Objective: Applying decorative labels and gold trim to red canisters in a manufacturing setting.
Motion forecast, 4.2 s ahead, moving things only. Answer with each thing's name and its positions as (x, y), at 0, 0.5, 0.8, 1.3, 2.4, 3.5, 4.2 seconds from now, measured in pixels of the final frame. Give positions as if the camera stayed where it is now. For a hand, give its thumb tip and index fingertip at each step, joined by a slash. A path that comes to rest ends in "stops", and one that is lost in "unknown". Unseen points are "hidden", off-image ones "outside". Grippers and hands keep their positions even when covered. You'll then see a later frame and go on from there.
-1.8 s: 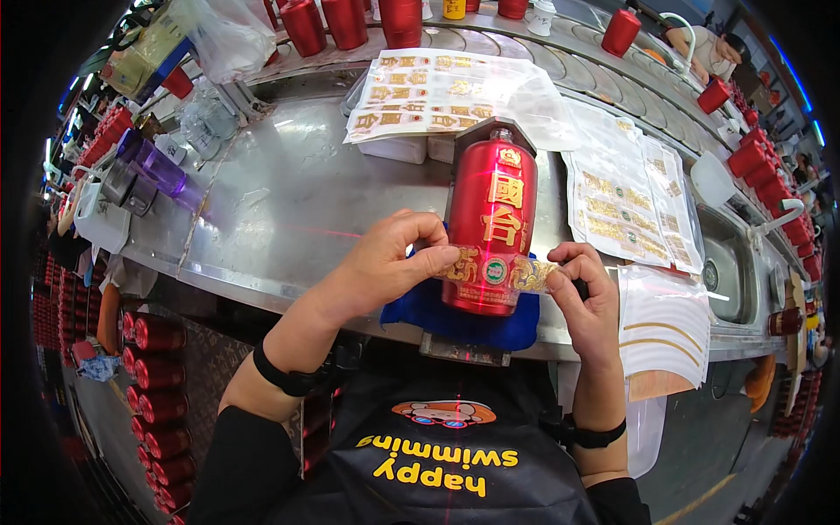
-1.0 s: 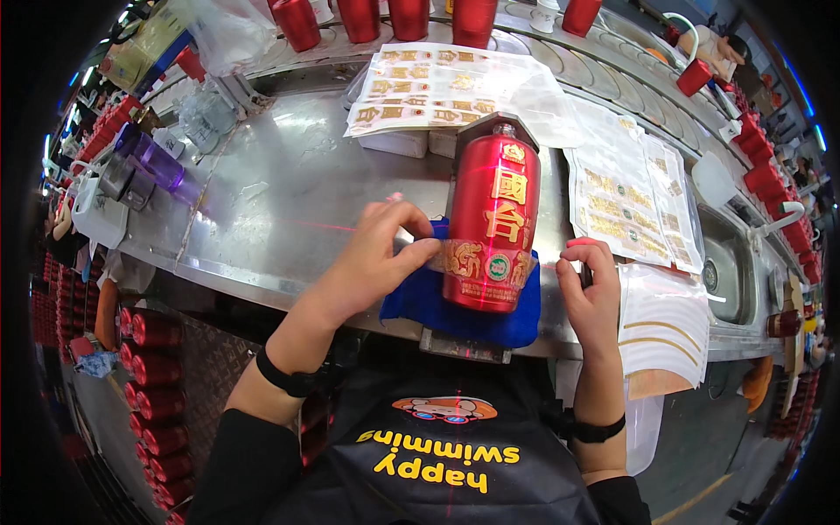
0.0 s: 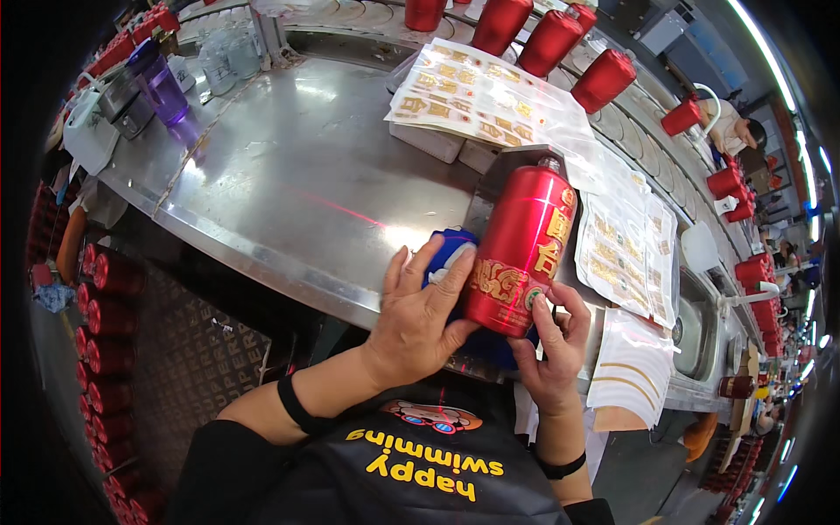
gold dragon label with green emblem: (508, 286) (506, 285) (506, 286) (518, 289) (521, 297) (507, 295) (525, 291)
left hand: (478, 328)/(472, 252) (493, 330)/(485, 231) (492, 332)/(482, 229) (506, 290)/(527, 250) (508, 287)/(525, 276) (489, 289)/(486, 283) (500, 334)/(520, 285)
right hand: (509, 338)/(530, 297) (508, 339)/(530, 299) (544, 323)/(557, 291) (539, 324)/(541, 288) (529, 317)/(538, 304) (505, 319)/(529, 290) (534, 307)/(540, 305)

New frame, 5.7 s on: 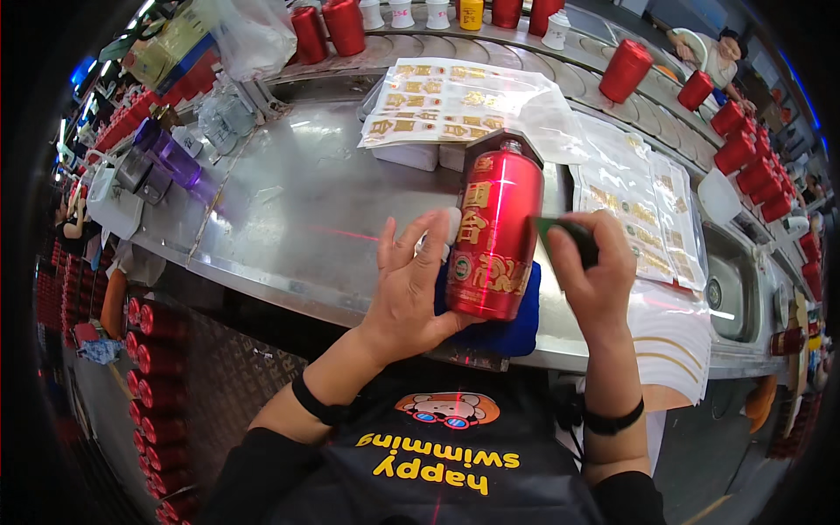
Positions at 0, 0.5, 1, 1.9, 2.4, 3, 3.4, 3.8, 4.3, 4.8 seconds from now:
red canister bottle: (495, 232) (496, 227) (497, 231) (494, 227) (492, 230) (495, 214) (493, 225) (481, 225) (485, 225) (491, 227)
gold dragon label with green emblem: (488, 273) (471, 264) (496, 266) (498, 264) (481, 265) (470, 258) (479, 254) (468, 257) (472, 255) (481, 259)
dark green squeegee card: (564, 241) (518, 272) (564, 236) (554, 274) (526, 291) (508, 294) hidden hidden hidden hidden
thin gold trim strip: (667, 357) hidden hidden hidden hidden hidden (647, 342) (620, 355) (613, 361) (602, 365)
left hand: (479, 314)/(438, 208) (486, 310)/(453, 218) (492, 317)/(455, 219) (486, 310)/(472, 229) (482, 314)/(450, 222) (474, 331)/(484, 290) (432, 304)/(437, 266) (432, 295)/(419, 244) (440, 291)/(428, 234) (451, 295)/(434, 235)
right hand: (553, 235)/(563, 221) (515, 254)/(523, 242) (539, 235)/(550, 216) (554, 254)/(559, 252) (538, 275)/(539, 270) (509, 281)/(520, 271) (664, 367)/(662, 351) (639, 364)/(647, 349) (628, 375)/(637, 354) (611, 371)/(613, 358)

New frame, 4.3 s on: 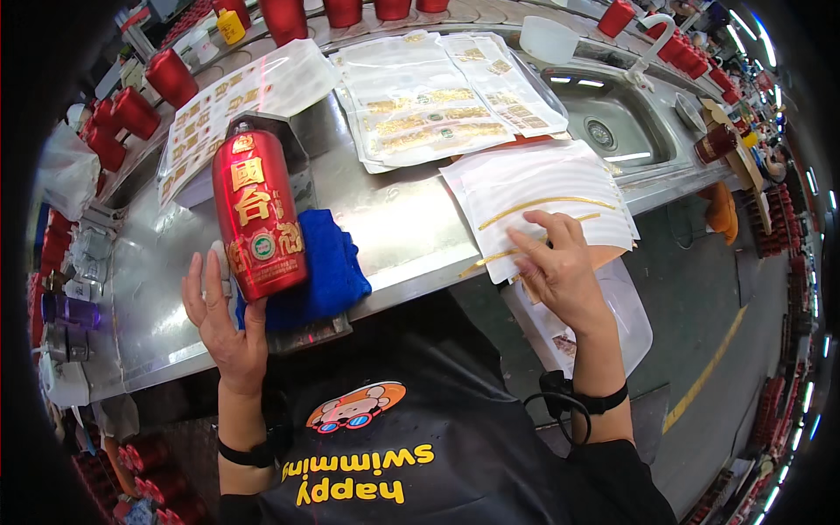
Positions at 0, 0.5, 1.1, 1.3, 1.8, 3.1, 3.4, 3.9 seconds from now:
red canister bottle: (259, 213) (263, 211) (264, 209) (241, 222) (252, 211) (263, 213) stops
gold dragon label with green emblem: (262, 245) (272, 244) (276, 246) (255, 256) (267, 246) (278, 247) stops
thin gold trim strip: (499, 257) (482, 268) (449, 264) (349, 292) (290, 281) (299, 282) (303, 277) (304, 276)
left hand: (256, 293)/(213, 254) (268, 291)/(216, 252) (280, 295)/(235, 252) (291, 321)/(259, 267) (267, 287)/(257, 291) (278, 286)/(253, 266) (280, 281)/(252, 260) (276, 281)/(245, 259)
right hand: (523, 263)/(517, 236) (496, 269)/(487, 256) (465, 269)/(467, 260) (366, 288)/(360, 281) (307, 277)/(317, 266) (307, 282)/(322, 274) (310, 274)/(329, 266) (325, 274)/(342, 265)

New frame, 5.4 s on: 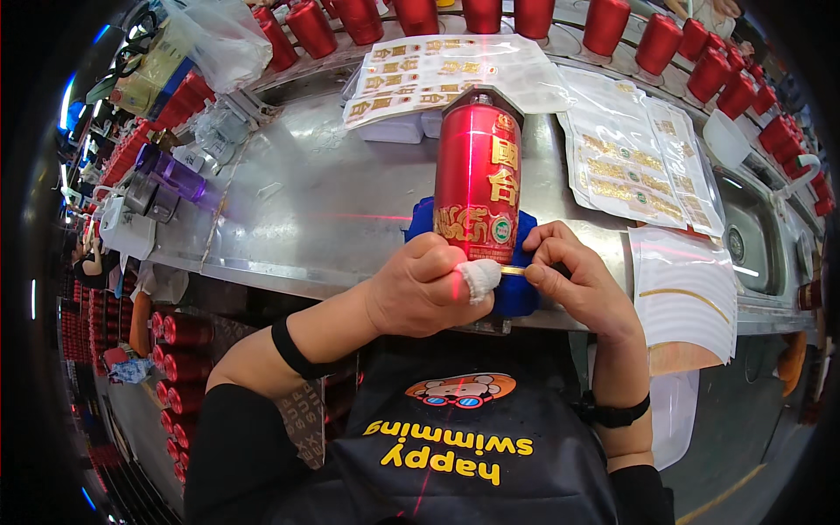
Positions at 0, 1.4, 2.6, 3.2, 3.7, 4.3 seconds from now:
gold dragon label with green emblem: (480, 227) (467, 227) (472, 227) (484, 225) (470, 225) (452, 222)
left hand: (464, 296)/(477, 302) (461, 294)/(478, 299) (449, 300)/(459, 303) (469, 272)/(469, 250) (470, 288)/(484, 300) (454, 296)/(469, 305)
right hand: (526, 273)/(541, 280) (530, 276)/(544, 282) (538, 279)/(553, 283) (543, 287)/(560, 290) (539, 277)/(555, 283) (527, 273)/(544, 276)

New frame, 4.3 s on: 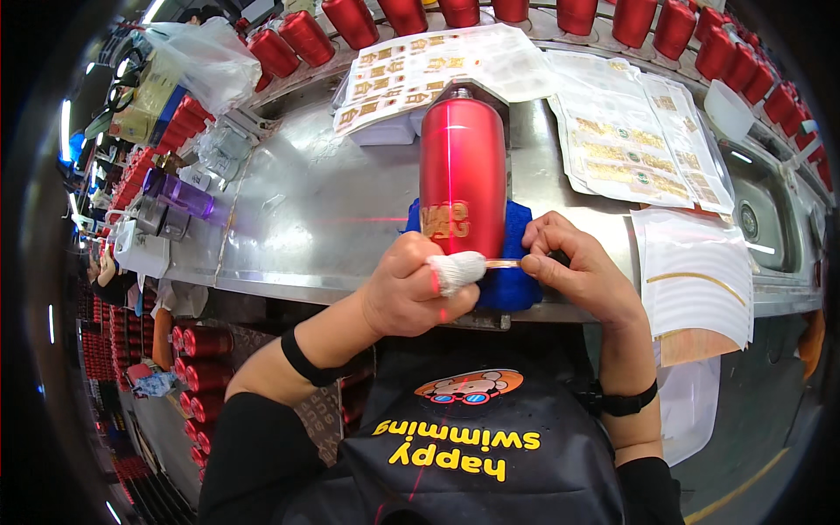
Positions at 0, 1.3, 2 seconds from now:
left hand: (454, 293)/(467, 302) (454, 289)/(469, 293) (469, 286)/(485, 288)

